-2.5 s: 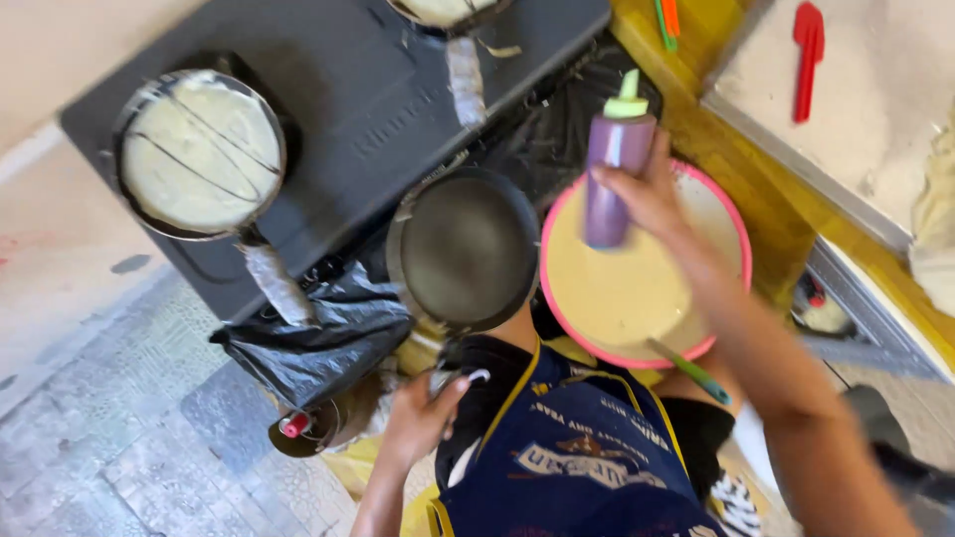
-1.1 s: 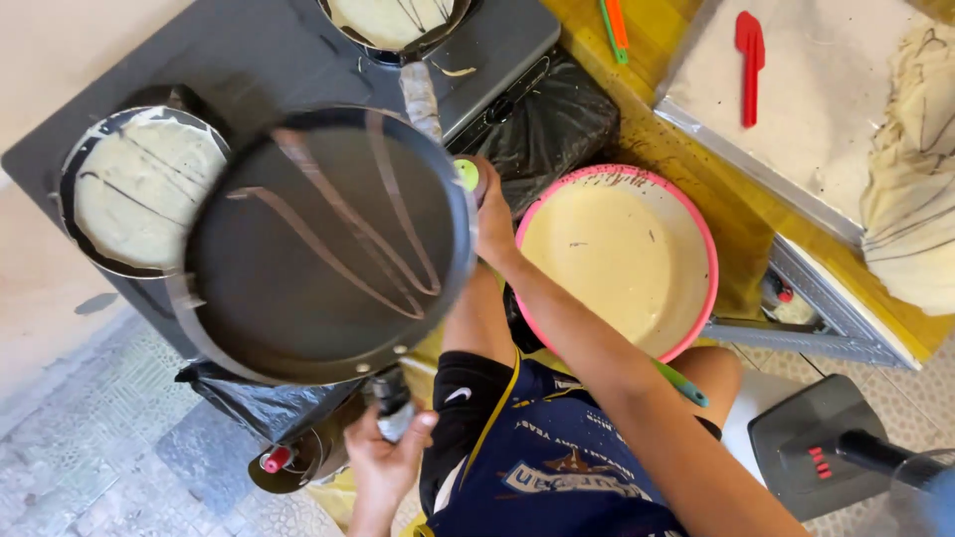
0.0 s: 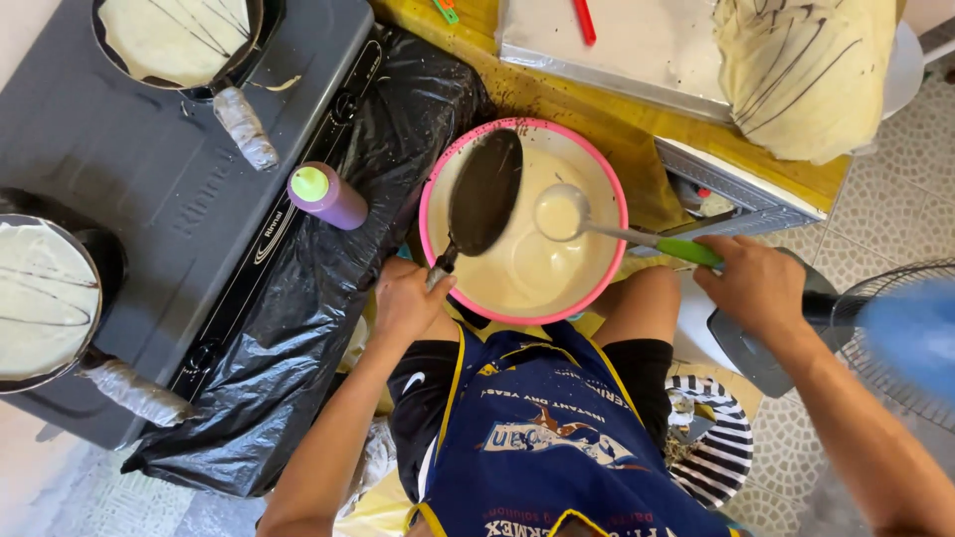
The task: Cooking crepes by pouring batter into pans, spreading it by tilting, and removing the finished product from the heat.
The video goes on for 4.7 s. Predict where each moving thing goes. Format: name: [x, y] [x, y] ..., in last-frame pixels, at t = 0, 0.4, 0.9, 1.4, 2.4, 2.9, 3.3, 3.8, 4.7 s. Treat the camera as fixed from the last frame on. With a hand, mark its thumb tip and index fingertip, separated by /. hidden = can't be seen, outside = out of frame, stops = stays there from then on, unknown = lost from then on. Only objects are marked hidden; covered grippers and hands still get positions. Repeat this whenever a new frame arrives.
black frying pan with wrapped handle: [485, 192] [478, 178] [463, 158] [544, 196] [595, 200] [579, 193] [524, 179] [543, 217] [510, 153]
black frying pan with wrapped handle: [178, 30] [178, 30] [178, 30] [178, 30] [178, 30] [178, 30] [178, 30] [178, 30] [151, 13]
ladle with green handle: [627, 234] [577, 198] [574, 166] [598, 192] [656, 181] [687, 179] [671, 212] [586, 291] hidden
left hand: [450, 281]/[424, 288] [457, 260]/[455, 284] [469, 276]/[481, 288] [510, 244]/[509, 272] [532, 312]/[523, 323] [523, 306]/[510, 320] [484, 299]/[468, 306] [446, 299]/[448, 303] [500, 264]/[496, 280]
right hand: [695, 272]/[702, 246] [657, 251]/[652, 221] [649, 224]/[651, 197] [662, 257]/[667, 225] [716, 255]/[727, 223] [746, 266]/[755, 234] [717, 274]/[725, 249] [616, 314]/[607, 296] [227, 136]/[264, 134]

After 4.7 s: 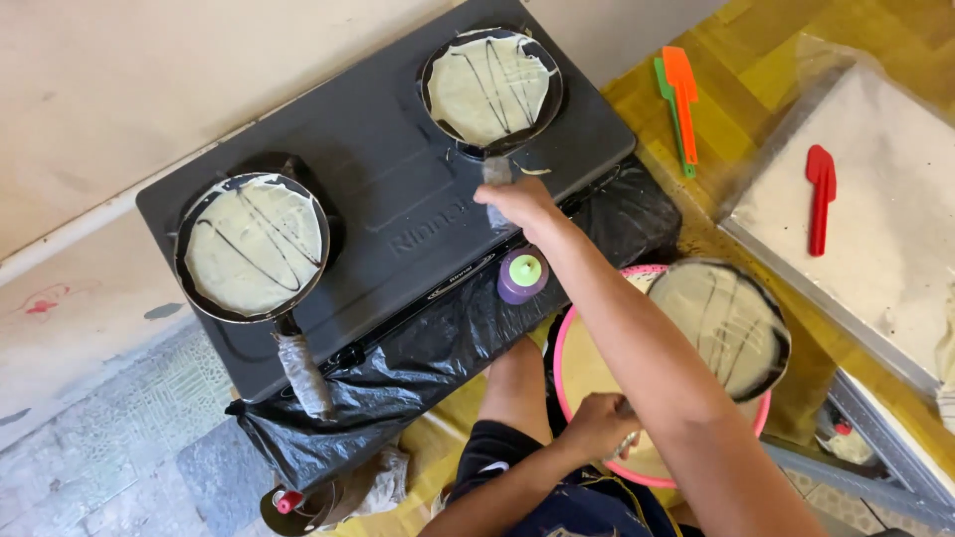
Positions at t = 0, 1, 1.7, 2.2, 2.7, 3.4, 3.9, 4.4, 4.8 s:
black frying pan with wrapped handle: [716, 330] [509, 88] [501, 117] stops
black frying pan with wrapped handle: [491, 90] outside outside [563, 231] [452, 336] [714, 436] [614, 324] [578, 329] [649, 375]
purple squeeze bottle with green cap: [522, 276] [522, 276] [522, 276] [557, 290] [595, 304] outside [772, 396] [517, 275] [522, 271]
ladle with green handle: hidden [706, 484] [706, 484] [706, 484] [706, 484] [706, 484] [706, 484] [706, 469] [705, 457]
left hand: [647, 417]/[634, 429] [526, 171]/[547, 176] [643, 360]/[668, 385] [631, 442]/[615, 392] [456, 465]/[446, 499] [638, 504]/[609, 513] [569, 460]/[549, 483] [528, 478]/[495, 474] [578, 446]/[542, 447]
right hand: [480, 195]/[504, 203] outside outside [649, 371]/[617, 399] [577, 309]/[603, 283] [739, 522]/[783, 501] [723, 378]/[775, 363] [567, 374]/[585, 338] [735, 476]/[738, 477]

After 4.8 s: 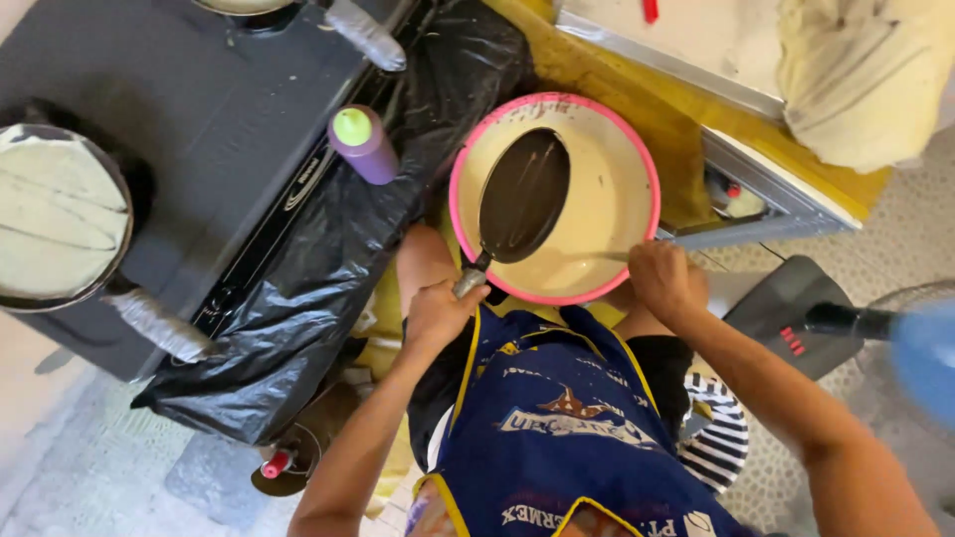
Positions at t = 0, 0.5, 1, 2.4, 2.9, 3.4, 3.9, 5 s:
black frying pan with wrapped handle: [524, 195] [522, 168] [513, 143] [623, 183] [638, 171] [629, 177] [552, 170] [547, 183]
ladle with green handle: [612, 257] [664, 227] [632, 163] [717, 177] [700, 213] [707, 168] [691, 209] [639, 291]
left hand: [487, 289]/[462, 307] [474, 250]/[441, 252] [488, 223]/[477, 256] [561, 287]/[542, 304] [569, 292]/[558, 305] [558, 293]/[546, 310] [498, 276]/[477, 291] [471, 311]/[470, 301]
right hand: [646, 265]/[650, 265] [751, 260]/[722, 230] [697, 214]/[684, 185] [751, 256]/[761, 217] [796, 282]/[766, 244] [775, 256]/[763, 212] [725, 256]/[738, 230] [411, 313]/[406, 303]

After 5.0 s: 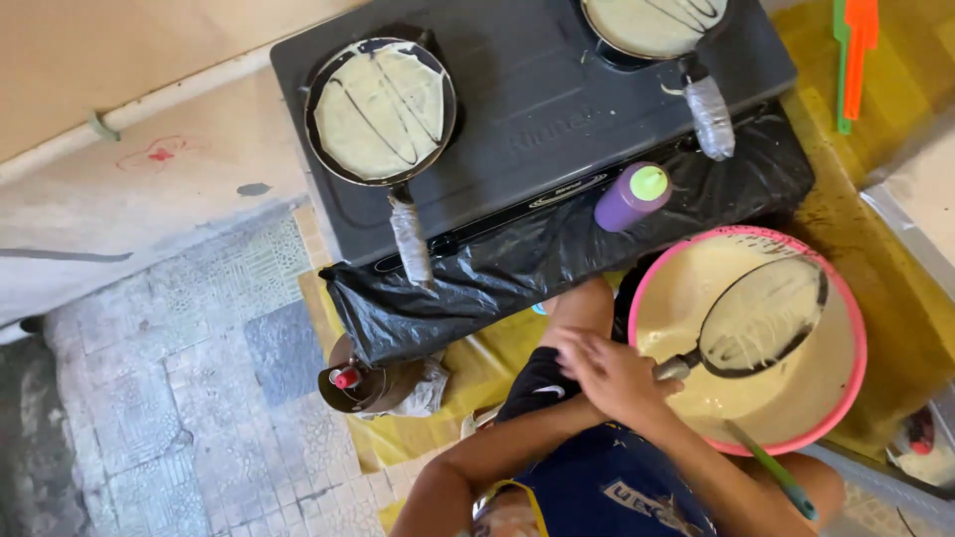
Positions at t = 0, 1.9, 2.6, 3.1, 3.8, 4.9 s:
black frying pan with wrapped handle: [762, 316] hidden [378, 118] stops
black frying pan with wrapped handle: [380, 110] outside [470, 197] [713, 338] [765, 333] [720, 329]
purple squeeze bottle with green cap: [631, 197] [631, 197] [638, 206] [800, 436] [902, 449] [627, 209]
ladle with green handle: [758, 455] [758, 455] [758, 455] [758, 455] [758, 455] [803, 429]
left hand: [597, 370]/[602, 362] [491, 287]/[507, 303] [507, 376]/[495, 368] [627, 401]/[607, 419] [658, 404]/[639, 423] [635, 383]/[603, 395]
right hand: [573, 344]/[567, 331] outside [601, 236]/[674, 181] [744, 429]/[780, 384] [849, 439]/[904, 440] [835, 467]/[818, 469]

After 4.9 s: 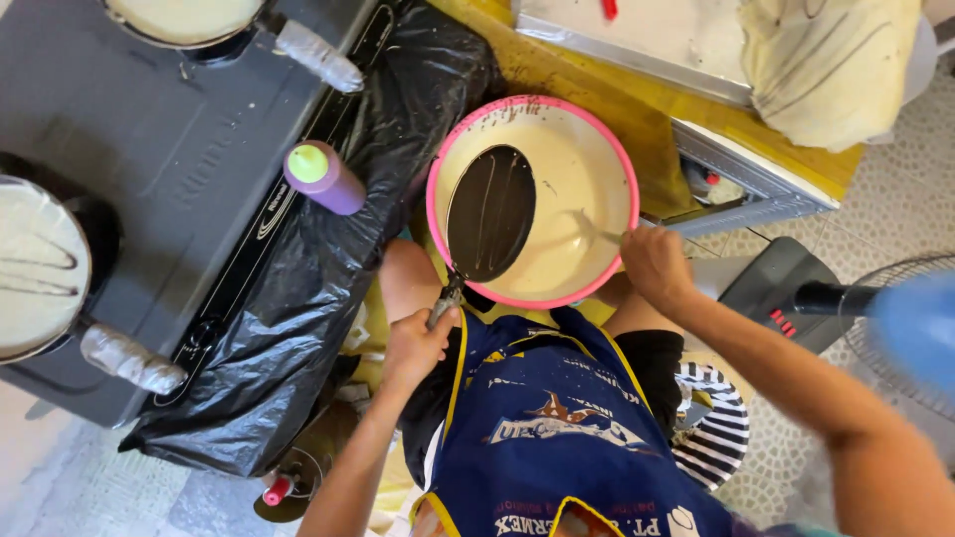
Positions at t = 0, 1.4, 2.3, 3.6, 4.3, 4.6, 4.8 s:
black frying pan with wrapped handle: [187, 13] [187, 13] [187, 13] [187, 13] outside outside outside
black frying pan with wrapped handle: [491, 213] [476, 143] [587, 182] [553, 206] [496, 179] outside outside
ladle with green handle: [609, 237] [591, 153] [654, 177] [591, 283] [605, 290] stops
left hand: [455, 310]/[442, 339] [477, 263]/[494, 285] [524, 275]/[511, 297] [467, 280]/[452, 278] [484, 273]/[474, 292] [397, 125]/[413, 144] [302, 57]/[330, 75]
right hand: [649, 245]/[642, 256] [668, 209]/[662, 181] [692, 250]/[701, 216] [610, 309]/[603, 285] [292, 23]/[324, 18] outside/[320, 7] outside

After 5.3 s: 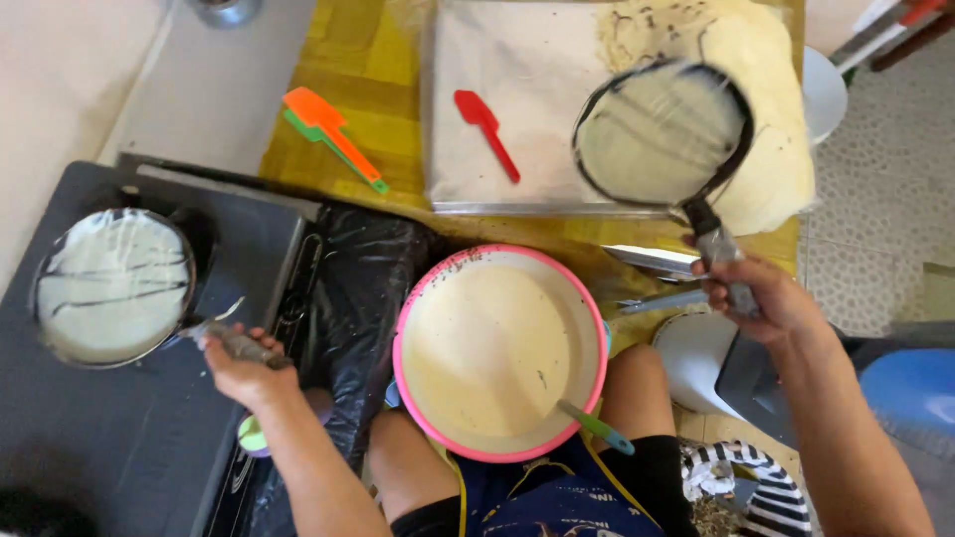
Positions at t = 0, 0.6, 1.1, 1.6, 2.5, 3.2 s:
black frying pan with wrapped handle: [662, 134] [739, 60] [222, 370] [155, 531] [530, 413] outside
purple squeeze bottle with green cap: [272, 427] [272, 427] [296, 406] [320, 387] [650, 429] [307, 392]
left hand: [211, 337]/[238, 326] [418, 400]/[472, 387] [456, 465]/[414, 425] outside [529, 499]/[516, 512] outside
right hand: [718, 271]/[683, 249] [782, 193]/[801, 146] [436, 401]/[408, 426] [316, 430]/[326, 360] [617, 437]/[629, 374] [304, 434]/[303, 372]

